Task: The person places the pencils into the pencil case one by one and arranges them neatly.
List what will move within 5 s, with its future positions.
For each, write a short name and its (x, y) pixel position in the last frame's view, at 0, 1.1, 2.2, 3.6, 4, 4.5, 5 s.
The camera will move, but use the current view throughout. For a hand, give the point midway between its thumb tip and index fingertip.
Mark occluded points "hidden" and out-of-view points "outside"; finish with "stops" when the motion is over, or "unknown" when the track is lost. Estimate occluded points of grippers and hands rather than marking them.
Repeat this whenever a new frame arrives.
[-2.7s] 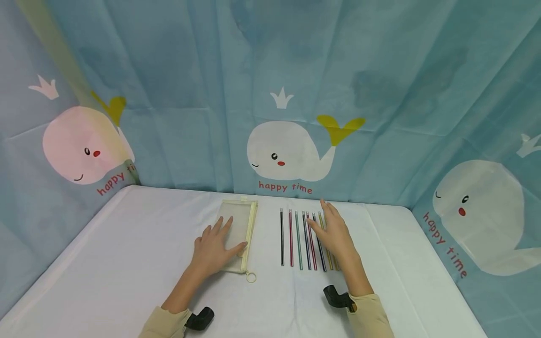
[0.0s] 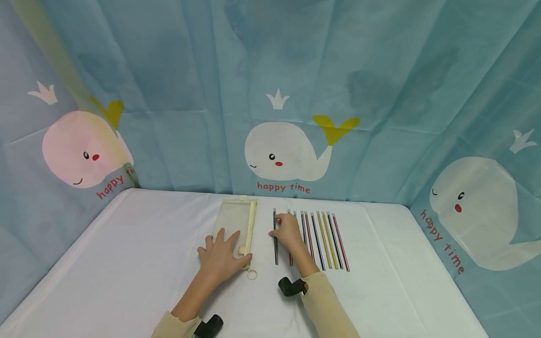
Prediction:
black striped pencil: (276, 237) (276, 235) (275, 234) (260, 233) (256, 234) stops
right hand: (266, 227) (269, 224) (268, 223) (253, 221) (249, 220) (246, 220) (245, 221)

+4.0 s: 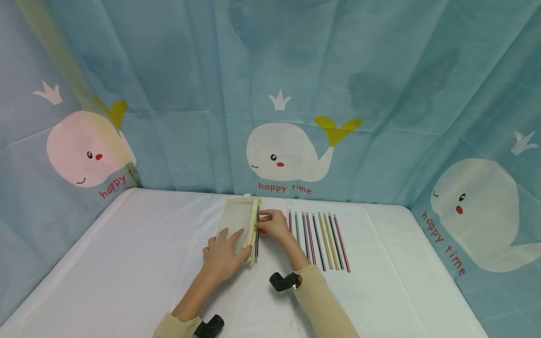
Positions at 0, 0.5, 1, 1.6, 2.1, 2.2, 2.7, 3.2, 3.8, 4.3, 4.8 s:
black striped pencil: (257, 234) (254, 233) (253, 234) (223, 229) stops
right hand: (250, 220) (247, 220) (246, 221) (254, 220) (270, 216) (272, 215) (281, 216) (282, 218) (279, 223) (275, 228) (276, 230)

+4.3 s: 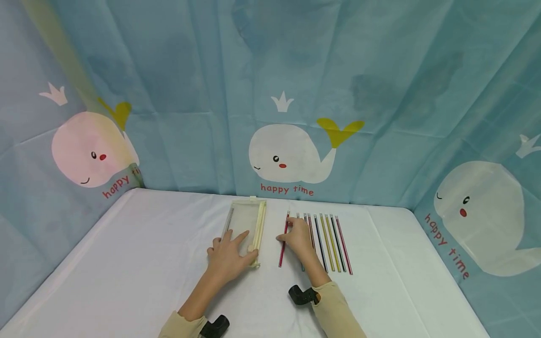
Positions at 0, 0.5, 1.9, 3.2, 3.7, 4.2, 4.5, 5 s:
red striped pencil: (284, 239) (284, 239) (284, 234) (269, 239) (265, 237) (262, 237) (259, 237) (256, 237)
right hand: (276, 230) (278, 231) (278, 224) (262, 229) (258, 227) (254, 226) (252, 224) (250, 224)

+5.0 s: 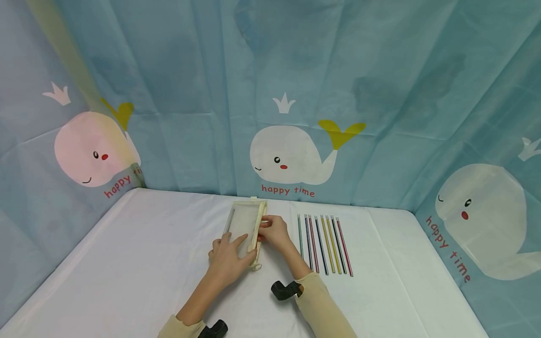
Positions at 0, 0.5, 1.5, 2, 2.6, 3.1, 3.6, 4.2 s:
red striped pencil: (257, 238) (229, 232) stops
right hand: (250, 225) (258, 224) (277, 220) (286, 219) (290, 222) (286, 224) (285, 230) (284, 232)

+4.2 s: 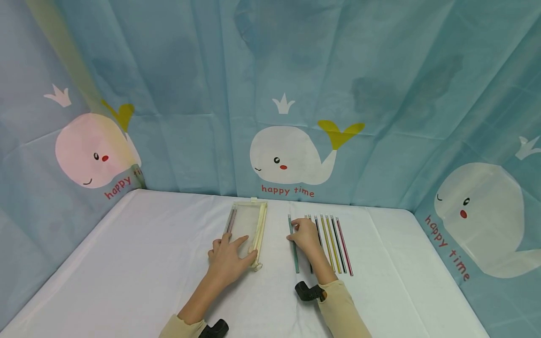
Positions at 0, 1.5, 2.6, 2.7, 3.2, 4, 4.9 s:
green striped pencil: (293, 244) (293, 242) (288, 240) (287, 240) (283, 241) (275, 243) (267, 240)
right hand: (284, 232) (286, 228) (281, 226) (280, 226) (276, 226) (268, 229) (260, 228)

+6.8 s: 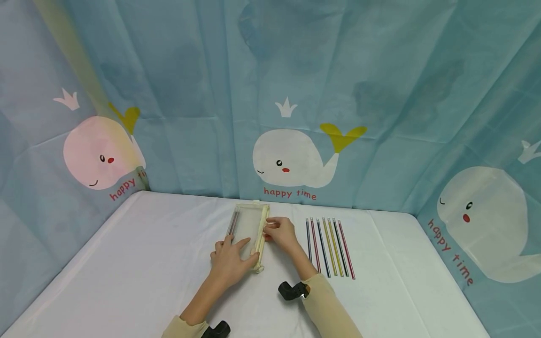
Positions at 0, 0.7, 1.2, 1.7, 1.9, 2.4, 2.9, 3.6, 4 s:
right hand: (259, 227) (279, 225) (291, 223) (300, 222) (302, 223) (300, 227) (295, 231) (293, 237) (294, 236)

